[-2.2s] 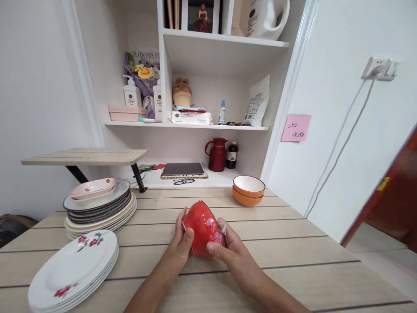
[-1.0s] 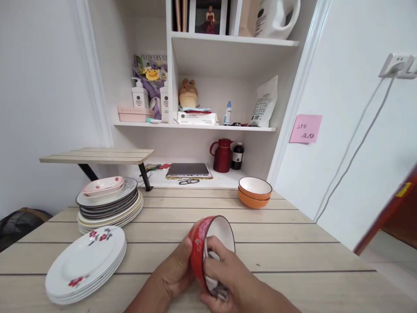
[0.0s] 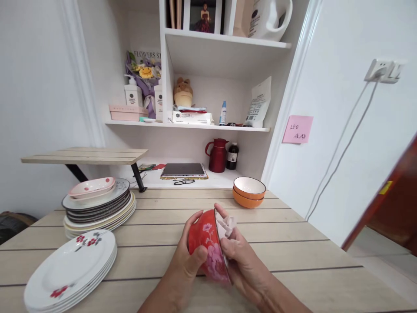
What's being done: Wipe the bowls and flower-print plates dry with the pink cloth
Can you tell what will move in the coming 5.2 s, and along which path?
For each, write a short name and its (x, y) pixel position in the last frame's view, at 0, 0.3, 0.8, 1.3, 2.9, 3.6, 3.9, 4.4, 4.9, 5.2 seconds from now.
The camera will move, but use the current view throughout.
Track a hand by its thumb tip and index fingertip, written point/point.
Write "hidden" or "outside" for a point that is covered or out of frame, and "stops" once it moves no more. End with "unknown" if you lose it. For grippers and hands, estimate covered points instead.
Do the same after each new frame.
red floral bowl: (208, 244) (202, 244) (202, 238) (205, 225) (207, 221) (200, 234) (203, 236) (201, 233) (197, 233) (203, 235)
pink cloth: (225, 229) (214, 234) (216, 265) (230, 236) (232, 233) (222, 251) (215, 273) (225, 233) (223, 246) (221, 269)
left hand: (203, 244)/(201, 215) (188, 230)/(203, 220) (178, 224)/(209, 228) (191, 237)/(188, 208) (200, 241)/(196, 213) (187, 237)/(196, 215) (180, 222)/(211, 232) (202, 244)/(180, 205) (196, 245)/(194, 210) (181, 228)/(205, 228)
right hand: (221, 240)/(217, 207) (208, 248)/(208, 218) (218, 298)/(203, 266) (212, 246)/(210, 222) (216, 235)/(212, 228) (211, 274)/(207, 248) (209, 281)/(200, 275) (212, 237)/(208, 219) (210, 270)/(209, 246) (205, 285)/(213, 275)

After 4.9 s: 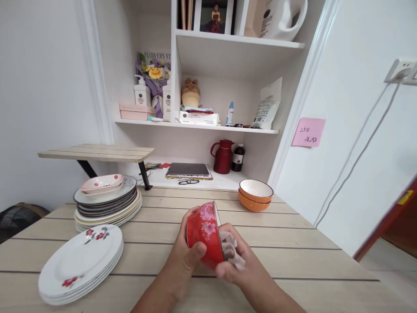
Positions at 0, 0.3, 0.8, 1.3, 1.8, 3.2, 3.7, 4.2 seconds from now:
red floral bowl: (204, 233) (208, 236) (199, 229) (198, 232) (207, 240) (216, 239) (218, 248) (209, 226)
pink cloth: (231, 248) (227, 271) (239, 219) (220, 243) (239, 227) (264, 273) (256, 240) (251, 219)
left hand: (204, 245)/(201, 210) (187, 227)/(211, 229) (176, 223)/(191, 215) (181, 224)/(200, 219) (195, 230)/(204, 217) (184, 234)/(184, 208) (197, 262)/(211, 234) (203, 242)/(205, 224)
right hand: (217, 271)/(216, 247) (211, 286)/(220, 277) (248, 210)/(239, 208) (218, 241)/(212, 233) (243, 216)/(243, 206) (241, 229)/(240, 241) unknown

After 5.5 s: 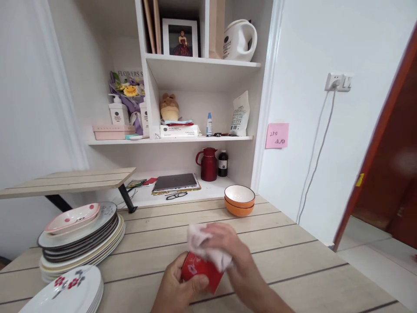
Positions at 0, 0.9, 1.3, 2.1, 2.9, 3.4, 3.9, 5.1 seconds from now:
red floral bowl: (202, 270) (187, 255) (183, 251) (182, 248) (190, 260) (165, 244) (192, 251) (239, 188)
pink cloth: (207, 246) (171, 288) (195, 254) (208, 254) (202, 246) (199, 296) (199, 296) (215, 282)
right hand: (214, 254)/(203, 247) (181, 294)/(167, 283) (207, 254)/(196, 250) (218, 265)/(200, 252) (216, 256)/(196, 240) (218, 246)/(201, 231) (204, 251)/(205, 234) (241, 188)/(243, 189)

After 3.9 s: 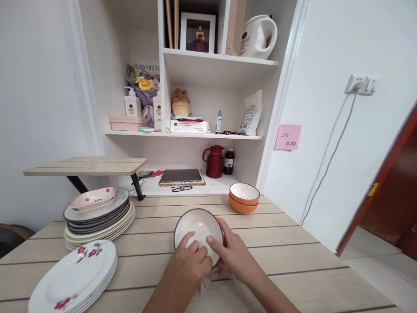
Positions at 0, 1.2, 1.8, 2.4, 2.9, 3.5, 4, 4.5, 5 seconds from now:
red floral bowl: (198, 237) (245, 186) (245, 190) stops
pink cloth: (211, 276) (219, 266) (219, 265) (218, 272) (199, 291) (187, 287) (182, 288) (185, 287) (194, 289)
white flower-print plate: (73, 276) (73, 276) (73, 276) (73, 276) (73, 276) (73, 276) (73, 276) (91, 274) (145, 245)
stack of white flower-print plates: (75, 283) (75, 283) (75, 283) (75, 283) (75, 283) (75, 283) (79, 286) (92, 284) (145, 254)
left hand: (205, 255)/(205, 268) (207, 261)/(214, 258) (207, 261)/(214, 257) (210, 262)/(214, 258) (198, 289)/(201, 271) outside (65, 270)/(72, 258) (79, 278)/(83, 257) (133, 249)/(134, 233)
right hand: (210, 237)/(210, 223) (248, 186)/(250, 187) (252, 190)/(254, 192) (266, 187)/(265, 187) (195, 264)/(190, 245) (195, 276)/(189, 251) outside/(172, 284) outside/(175, 283) outside/(184, 285)

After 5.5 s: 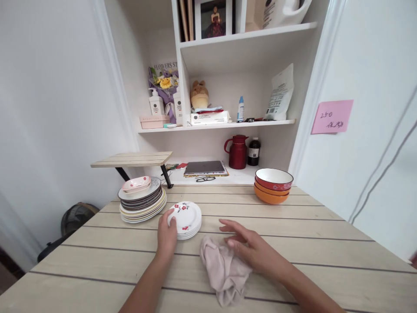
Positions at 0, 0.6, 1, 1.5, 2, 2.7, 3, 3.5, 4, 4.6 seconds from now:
white flower-print plate: (184, 217) (186, 218) (184, 218) (186, 217) (188, 218) (190, 216) (188, 215) (183, 209) (179, 205) (224, 221)
left hand: (174, 218)/(174, 211) (172, 218)/(173, 211) (173, 219)/(178, 215) (173, 221)/(180, 215) (172, 215)/(179, 213) (163, 213)/(170, 214) (174, 214)/(176, 217) unknown
right hand: (230, 242)/(221, 223) (202, 207)/(202, 209) (197, 207)/(199, 211) (195, 206)/(201, 211) (198, 213)/(202, 213) (200, 213)/(201, 215) (198, 213)/(202, 213) (198, 213)/(199, 214) (194, 204)/(195, 206) (231, 218)/(222, 210)

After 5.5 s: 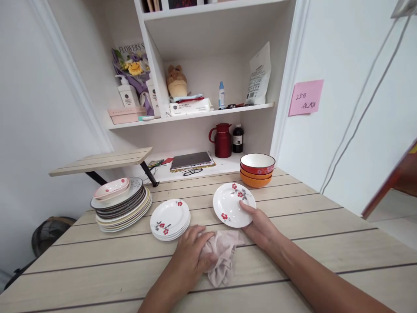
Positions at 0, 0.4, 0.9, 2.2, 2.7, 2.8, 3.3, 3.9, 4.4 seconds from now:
left hand: (216, 256)/(215, 235) (213, 248)/(203, 227) (195, 229)/(197, 226) (190, 232)/(193, 227) (193, 240)/(197, 232) (190, 238)/(194, 231) (184, 233)/(182, 223) (191, 235)/(193, 225) (169, 229)/(179, 221)

